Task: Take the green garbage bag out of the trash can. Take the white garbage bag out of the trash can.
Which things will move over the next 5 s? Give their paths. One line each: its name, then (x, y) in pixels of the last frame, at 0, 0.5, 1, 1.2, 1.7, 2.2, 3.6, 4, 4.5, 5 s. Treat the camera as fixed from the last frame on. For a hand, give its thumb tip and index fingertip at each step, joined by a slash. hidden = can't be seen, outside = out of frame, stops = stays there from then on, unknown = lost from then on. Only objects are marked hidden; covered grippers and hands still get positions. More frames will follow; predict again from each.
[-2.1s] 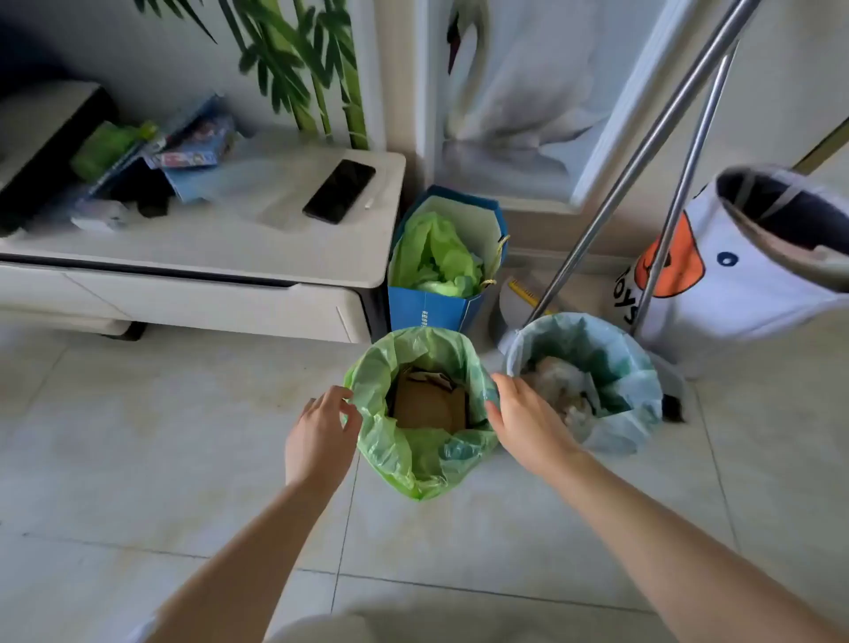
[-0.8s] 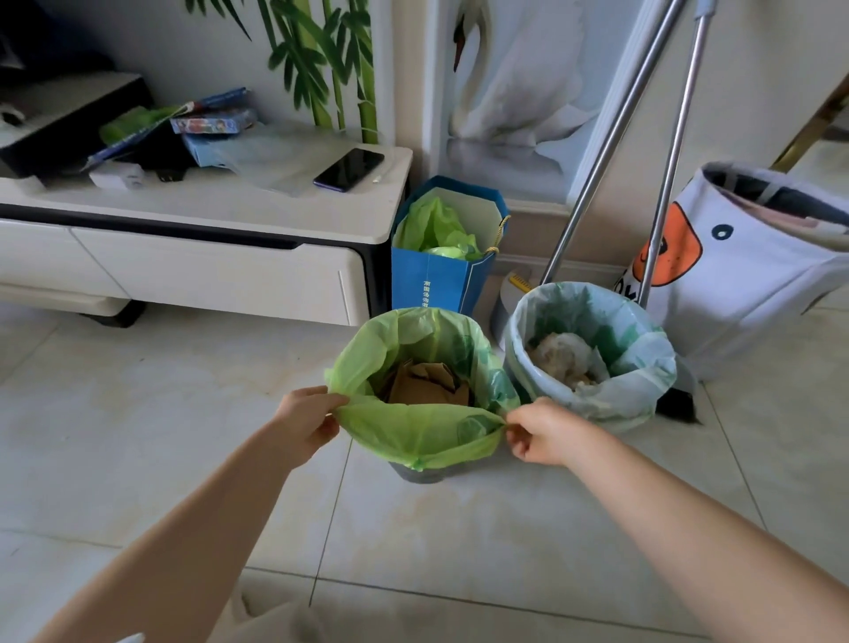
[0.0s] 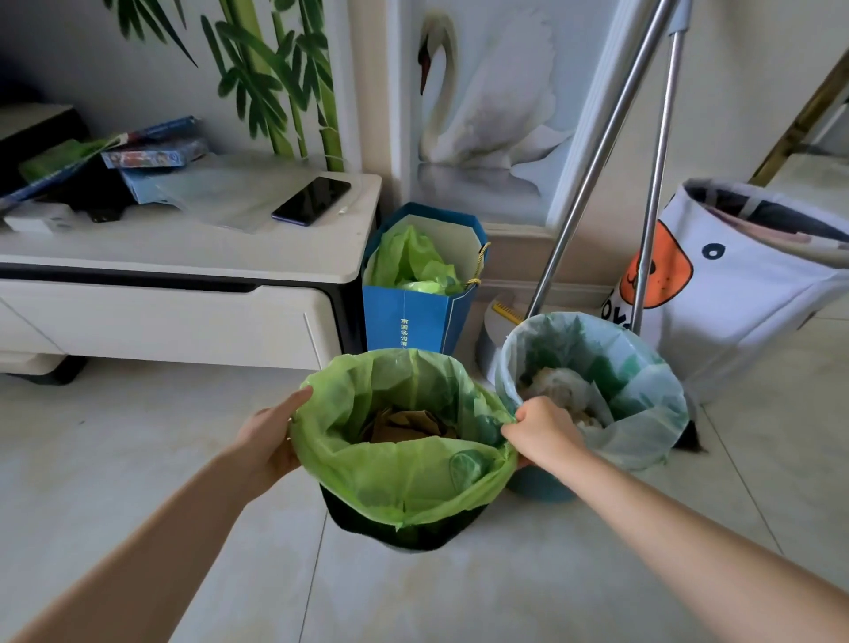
green garbage bag: (405, 437) (404, 418) (414, 436) (413, 426) (407, 375) (411, 335) (397, 561) (384, 571) (388, 580) (373, 585)
left hand: (317, 394)/(325, 413) (296, 354)/(296, 361) (250, 435)/(258, 422) (260, 407)/(268, 427) (249, 286)/(257, 295) (109, 154)/(117, 162) (114, 614)/(137, 631) (71, 605)/(91, 642) (139, 633)/outside (251, 559)/(266, 572)
right hand: (508, 429)/(519, 436) (517, 372)/(521, 366) (581, 449)/(568, 450) (560, 413)/(555, 429) (574, 275)/(552, 278) (783, 143)/(714, 148) (680, 633)/(666, 637) (645, 605)/(621, 625) (615, 615)/(610, 635) (650, 547)/(638, 554)

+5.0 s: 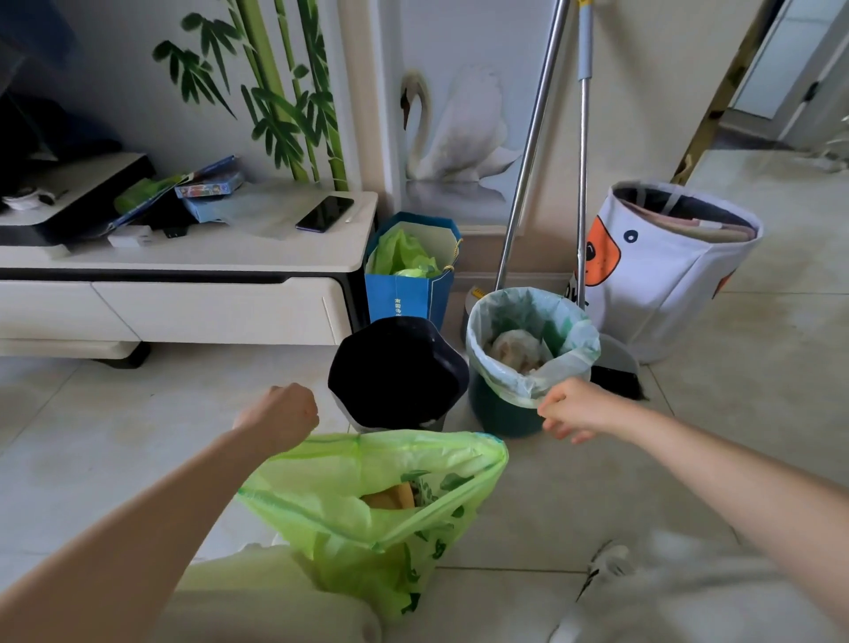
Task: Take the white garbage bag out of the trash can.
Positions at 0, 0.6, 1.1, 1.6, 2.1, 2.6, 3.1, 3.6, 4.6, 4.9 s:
white garbage bag: (532, 345) (532, 345) (532, 347) (547, 358) (549, 346) (553, 337) (561, 345) (564, 318) (699, 301) (699, 418)
left hand: (306, 415)/(314, 425) (466, 335)/(474, 336) (472, 335)/(472, 338) (498, 340)/(491, 348) (492, 323)/(485, 325) (455, 307)/(458, 308) (488, 324)/(485, 298) (493, 253)/(497, 257) (533, 85)/(529, 95) (510, 219)/(507, 231)
right hand: (543, 407)/(539, 415) (599, 370)/(603, 379) (579, 364)/(584, 369) (602, 371)/(607, 372) (601, 341)/(604, 349) (657, 344)/(644, 336) (638, 373)/(640, 376) (672, 295)/(651, 281) outside outside

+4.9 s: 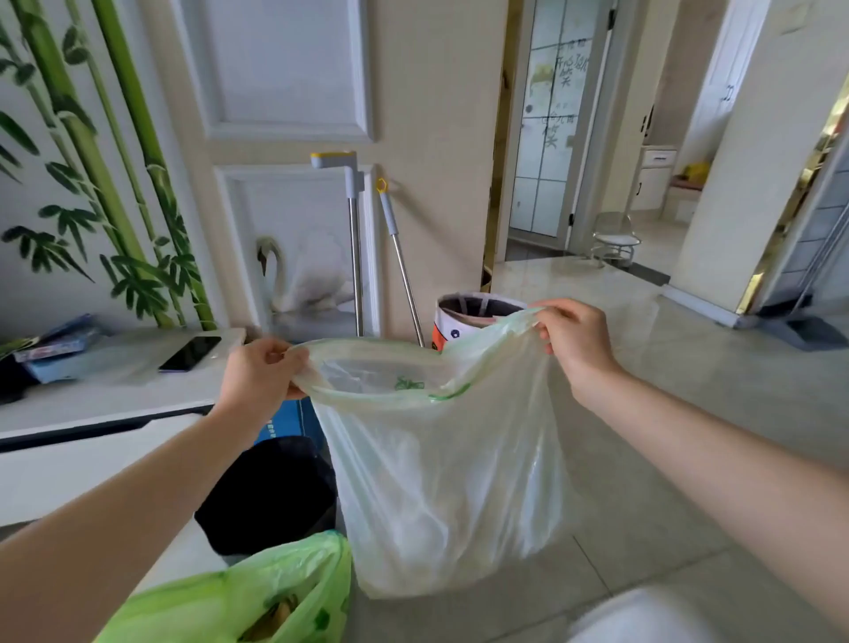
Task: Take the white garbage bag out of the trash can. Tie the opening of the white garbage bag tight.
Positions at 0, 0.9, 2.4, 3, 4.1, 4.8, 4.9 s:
white garbage bag: (438, 457) (404, 563) (399, 545) (412, 543) (409, 579) (428, 584) (433, 585)
left hand: (302, 350)/(301, 358) (253, 540)/(259, 546) (429, 547)/(423, 551) (393, 501)/(393, 504) (398, 453)/(397, 448) (446, 536)/(415, 471) (450, 523)/(418, 478)
right hand: (544, 318)/(528, 310) (521, 507)/(522, 520) (413, 481)/(414, 489) (420, 451)/(425, 458) (405, 453)/(397, 458) (405, 432)/(402, 437) (402, 430)/(401, 438)

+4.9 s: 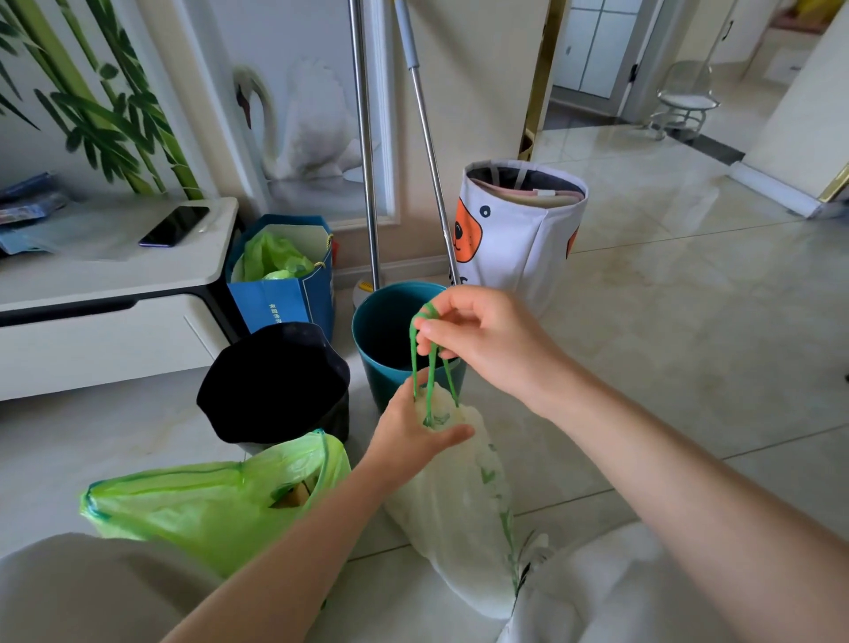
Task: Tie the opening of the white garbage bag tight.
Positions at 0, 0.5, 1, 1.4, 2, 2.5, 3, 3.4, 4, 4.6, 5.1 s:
white garbage bag: (458, 501) (455, 503) (422, 514) (410, 515) (411, 513) (415, 530) (408, 528) (403, 523) (409, 527) (404, 531) (402, 530)
left hand: (478, 430)/(439, 376) (451, 384)/(437, 403) (434, 403)/(409, 417) (404, 403)/(405, 391) (390, 393)/(396, 406) (433, 436)/(434, 434) (407, 404)/(411, 425) (389, 394)/(400, 407) (401, 413)/(408, 417) (387, 425)/(388, 421) (384, 425)/(379, 424)
right hand: (424, 324)/(422, 334) (421, 292)/(413, 302) (408, 297)/(402, 303) (398, 292)/(391, 297) (450, 272)/(443, 288) (420, 293)/(419, 302) (399, 381)/(426, 404) (420, 381)/(420, 405) (408, 419)/(397, 410) (393, 434)/(390, 432) (396, 429)/(391, 434)

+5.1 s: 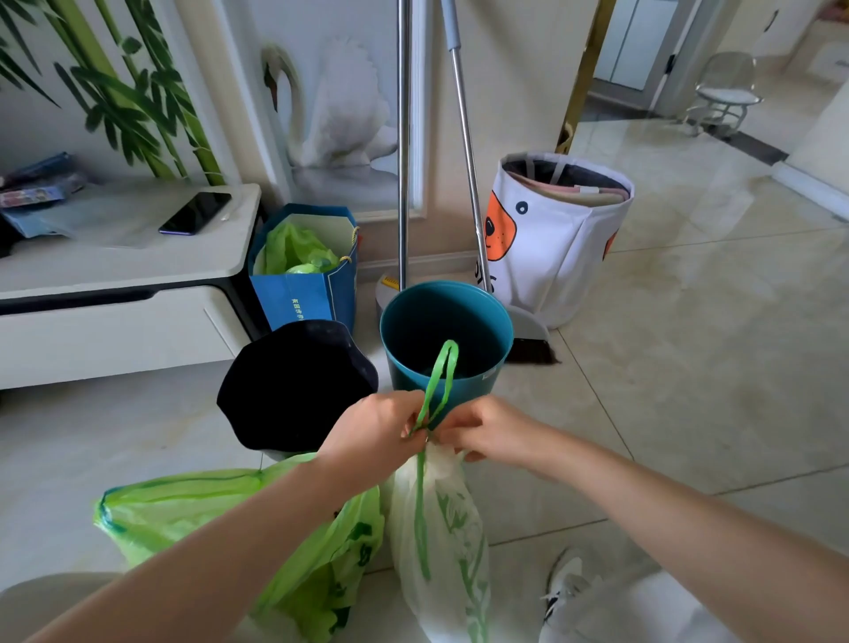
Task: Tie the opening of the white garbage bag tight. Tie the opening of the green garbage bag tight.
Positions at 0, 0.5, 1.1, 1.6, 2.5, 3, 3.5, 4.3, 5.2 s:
green garbage bag: (292, 546) (292, 546) (292, 546) (292, 546) (292, 546) (292, 546) (244, 540) (224, 542) (219, 601)
left hand: (423, 432)/(417, 430) (429, 421)/(423, 414) (432, 428)/(430, 424) (433, 432)/(430, 433) (426, 495)/(436, 491) (262, 546)/(280, 522) (100, 496)/(83, 498) (109, 475)/(112, 484) (194, 408)/(210, 394)
right hand: (435, 436)/(429, 441) (433, 421)/(430, 421) (451, 422)/(445, 421) (500, 359)/(470, 370) (483, 369)/(477, 367) (383, 384)/(372, 383) (320, 456)/(342, 455) (296, 407)/(311, 420) (247, 371)/(231, 376)

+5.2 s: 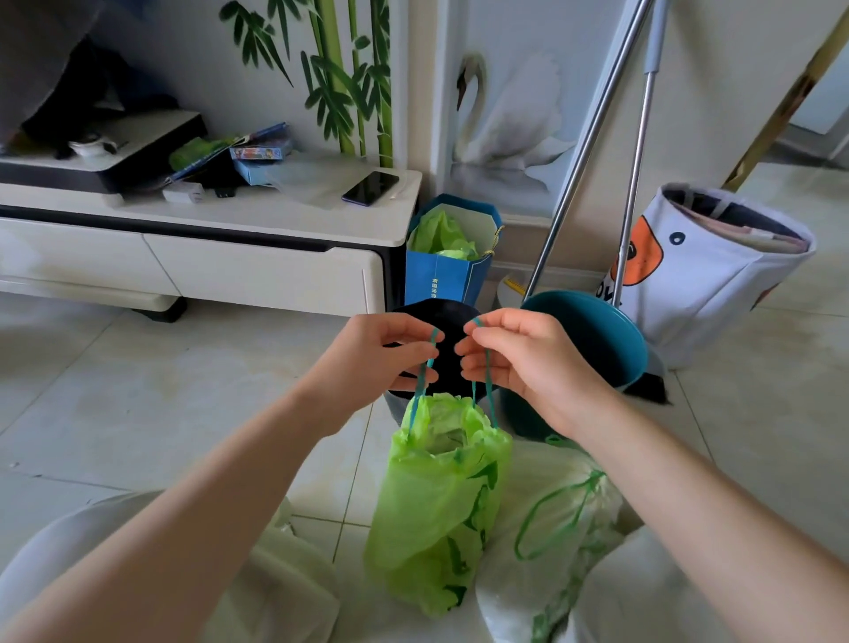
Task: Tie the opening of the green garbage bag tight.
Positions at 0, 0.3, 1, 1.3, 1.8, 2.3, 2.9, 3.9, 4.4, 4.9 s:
green garbage bag: (435, 501) (450, 505) (478, 493) (476, 509) (490, 497) (488, 500) (497, 522) (488, 512) (475, 513) (473, 534)
left hand: (429, 349)/(440, 342) (457, 362)/(478, 343) (489, 426)/(475, 362) (511, 457)/(486, 389) (469, 441)/(465, 448) (485, 455)/(468, 401) (469, 424)/(450, 446) (489, 437)/(473, 412) (461, 417)/(461, 421) (466, 444)/(473, 447)
right hand: (473, 333)/(460, 333) (459, 349)/(457, 349) (485, 340)/(489, 347) (461, 341)/(455, 348) (512, 306)/(516, 321) (503, 317)/(503, 330) (470, 320)/(470, 334) (518, 312)/(512, 318) (547, 307)/(542, 311) (523, 311)/(515, 319)

